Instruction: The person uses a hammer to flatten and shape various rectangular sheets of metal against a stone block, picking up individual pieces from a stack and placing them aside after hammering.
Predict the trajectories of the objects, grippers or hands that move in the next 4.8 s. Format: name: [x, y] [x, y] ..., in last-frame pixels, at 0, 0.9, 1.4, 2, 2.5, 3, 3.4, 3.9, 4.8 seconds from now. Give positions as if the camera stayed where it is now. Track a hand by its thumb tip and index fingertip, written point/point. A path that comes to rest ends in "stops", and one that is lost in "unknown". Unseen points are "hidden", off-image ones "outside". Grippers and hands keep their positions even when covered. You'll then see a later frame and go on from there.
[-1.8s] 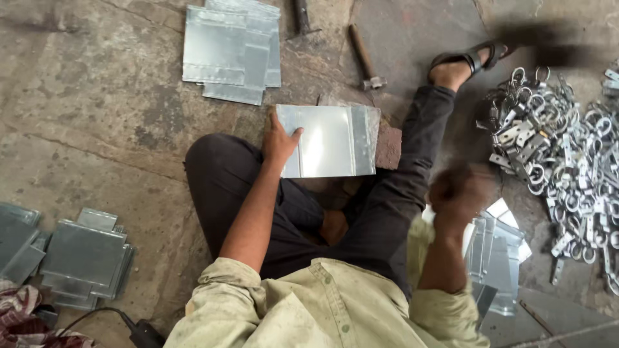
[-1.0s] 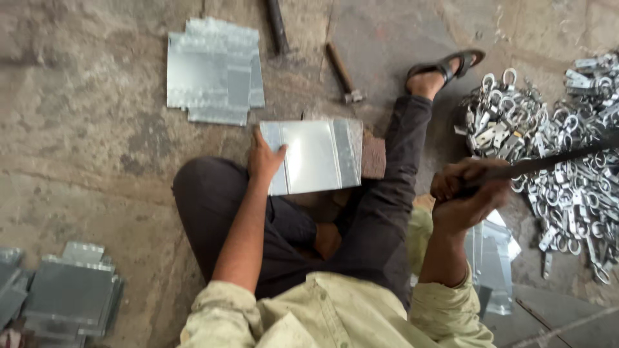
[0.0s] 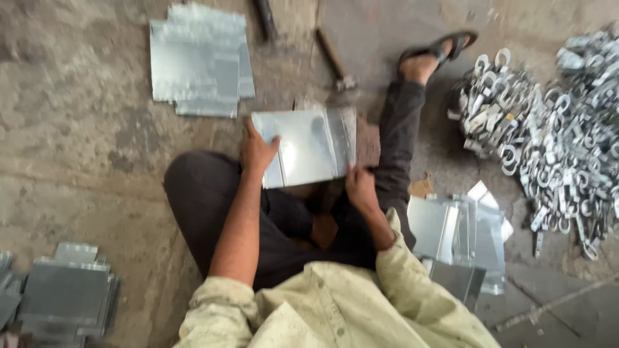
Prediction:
rectangular metal sheet with creased edges: [303, 147] [306, 142] [303, 144] [277, 139] [273, 112] [290, 113] [297, 125] [314, 110] [291, 116]
ball-peen hammer with metal handle: [347, 145] [411, 91] [357, 137] [328, 158] [364, 157] [353, 166] [354, 175] [367, 170] [354, 168]
left hand: [279, 138]/[247, 116] [281, 132]/[248, 114] [278, 132]/[245, 114] [257, 133]/[223, 121] [239, 118]/[218, 116] [278, 167]/[272, 173] [262, 151]/[253, 149] [280, 139]/[265, 131] [270, 108]/[249, 82]
right hand: [359, 160]/[356, 165] [405, 148]/[395, 157] [360, 165]/[357, 176] [337, 184]/[336, 188] [360, 181]/[356, 194] [341, 184]/[339, 192] [337, 190]/[337, 191] [354, 188]/[368, 174] [343, 184]/[345, 178]

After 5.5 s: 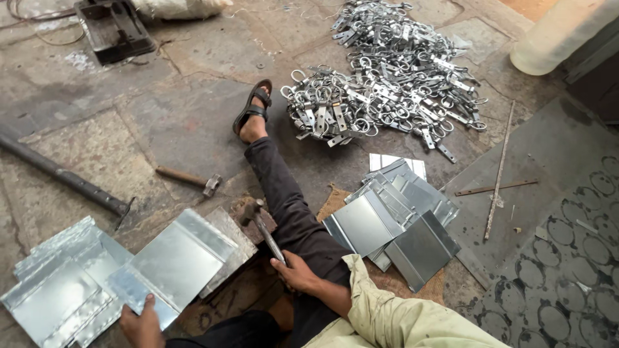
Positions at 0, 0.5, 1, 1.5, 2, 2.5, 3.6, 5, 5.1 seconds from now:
rectangular metal sheet with creased edges: [174, 268] [184, 267] [196, 258] [199, 259] [200, 260] [195, 254] [193, 257] [187, 251] [184, 250]
ball-peen hammer with metal handle: [267, 236] [251, 246] [259, 238] [276, 177] [247, 194] [243, 214] [252, 222] [265, 239] [264, 234]
left hand: [153, 294]/[144, 293] [162, 285]/[134, 289] [170, 284]/[141, 286] [169, 283]/[139, 282] [171, 285]/[138, 285] [169, 279]/[138, 280] [165, 283]/[137, 285] [164, 277]/[138, 286] [163, 276]/[135, 284]
right hand: [271, 261]/[276, 266] [268, 276]/[274, 263] [275, 255]/[281, 263] [281, 213]/[277, 217] [260, 217]/[264, 227] [256, 222]/[266, 229] [267, 240]/[273, 245] [284, 253]/[292, 264] [288, 248]/[295, 259]

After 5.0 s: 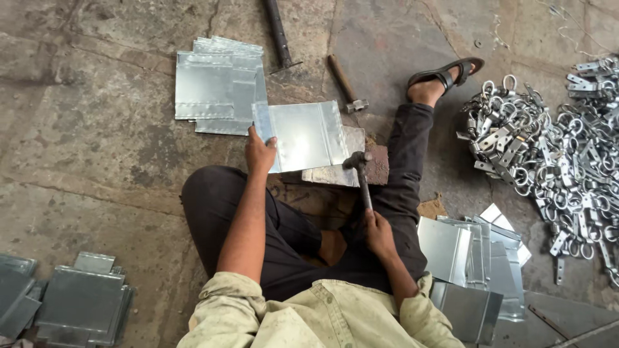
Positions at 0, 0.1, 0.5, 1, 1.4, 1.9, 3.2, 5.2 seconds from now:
rectangular metal sheet with creased edges: [302, 136] [300, 134] [302, 137] [302, 141] [303, 139] [305, 143] [310, 142] [310, 153]
ball-peen hammer with metal handle: [364, 186] [366, 181] [569, 282] [429, 163] [468, 187] [551, 239] [510, 168] [486, 119]
left hand: [274, 138]/[254, 127] [274, 137]/[254, 125] [273, 139]/[252, 126] [274, 142]/[251, 129] [275, 142]/[254, 130] [279, 143]/[255, 131] [283, 144]/[260, 129] [284, 148]/[260, 137]
right hand: [368, 209]/[364, 222] [373, 209]/[368, 221] [501, 240]/[485, 230] [414, 212]/[412, 210] [397, 219]/[391, 210] [508, 247]/[477, 215] [484, 203]/[457, 190] [447, 194]/[437, 193]

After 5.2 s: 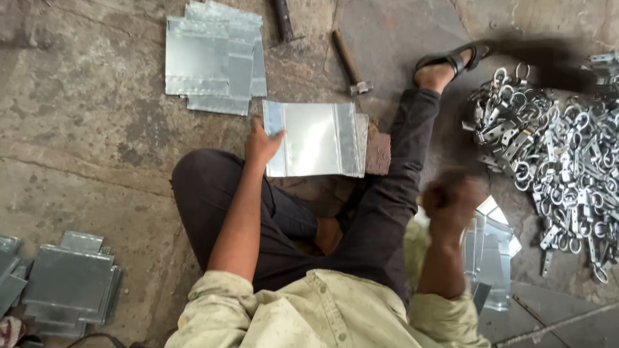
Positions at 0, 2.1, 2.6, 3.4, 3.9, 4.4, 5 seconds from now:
rectangular metal sheet with creased edges: [310, 139] [316, 147] [315, 148] [320, 148] [318, 152] [320, 147] [312, 144]
ball-peen hammer with metal handle: [503, 116] [523, 140] [370, 134] [513, 91] [367, 136] [413, 126] [457, 141]
right hand: [456, 192]/[445, 189] [481, 182]/[462, 171] [384, 168]/[377, 181] [469, 163]/[439, 167] [374, 168]/[367, 181] [391, 152]/[385, 154] [419, 165]/[400, 164]

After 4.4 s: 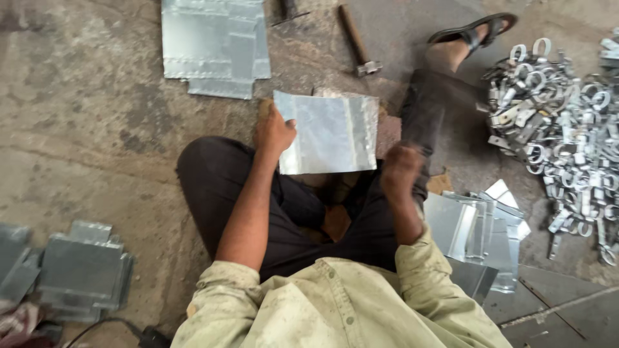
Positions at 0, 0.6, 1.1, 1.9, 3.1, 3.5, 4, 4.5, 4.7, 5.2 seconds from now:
rectangular metal sheet with creased edges: [325, 133] [318, 131] [314, 123] [305, 111] [287, 125] [286, 150] [298, 178] [276, 177] [311, 169] [362, 188]
ball-peen hammer with metal handle: [426, 116] [472, 136] [401, 144] [388, 168] [384, 163] [406, 168] [410, 170] [381, 185] [403, 190] [412, 187]
left hand: [295, 122]/[272, 105] [289, 118]/[264, 101] [288, 113]/[270, 99] [301, 123]/[279, 108] [329, 214]/[321, 203] [302, 160]/[290, 159] [291, 141]/[282, 144] [267, 147]/[266, 150] [273, 148]/[275, 146] [334, 165]/[337, 155]
right hand: [401, 143]/[393, 145] [431, 160]/[410, 157] [391, 176]/[386, 184] [373, 183]/[373, 185] [384, 172]/[385, 160] [402, 184]/[404, 162] [410, 195]/[409, 173] [377, 206]/[387, 186] [397, 214]/[408, 197] [401, 206]/[411, 190]

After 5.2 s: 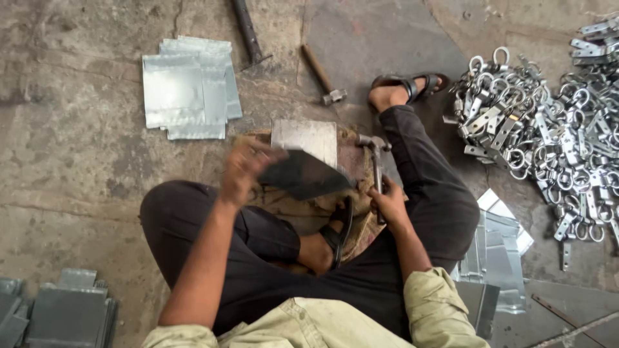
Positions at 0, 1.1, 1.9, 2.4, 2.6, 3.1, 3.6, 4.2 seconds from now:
rectangular metal sheet with creased edges: [298, 174] [285, 152] [285, 147] [287, 144] [286, 142] [286, 139] [279, 141] [282, 142]
ball-peen hammer with metal handle: [377, 172] [372, 167] [329, 180] [334, 179] [329, 175] [537, 226] [356, 176] [330, 179]
left hand: [264, 158]/[269, 150] [268, 191]/[231, 170] [259, 146]/[235, 150] [264, 143]/[238, 140] [264, 139]/[239, 145] [263, 140]/[241, 152] [258, 140]/[231, 144] [255, 141]/[237, 150]
right hand: [370, 192]/[379, 175] [367, 195]/[378, 169] [333, 202]/[332, 210] [333, 202]/[335, 215] [329, 201]/[328, 210] [475, 246]/[431, 221] [360, 208]/[352, 218] [333, 202]/[333, 211]

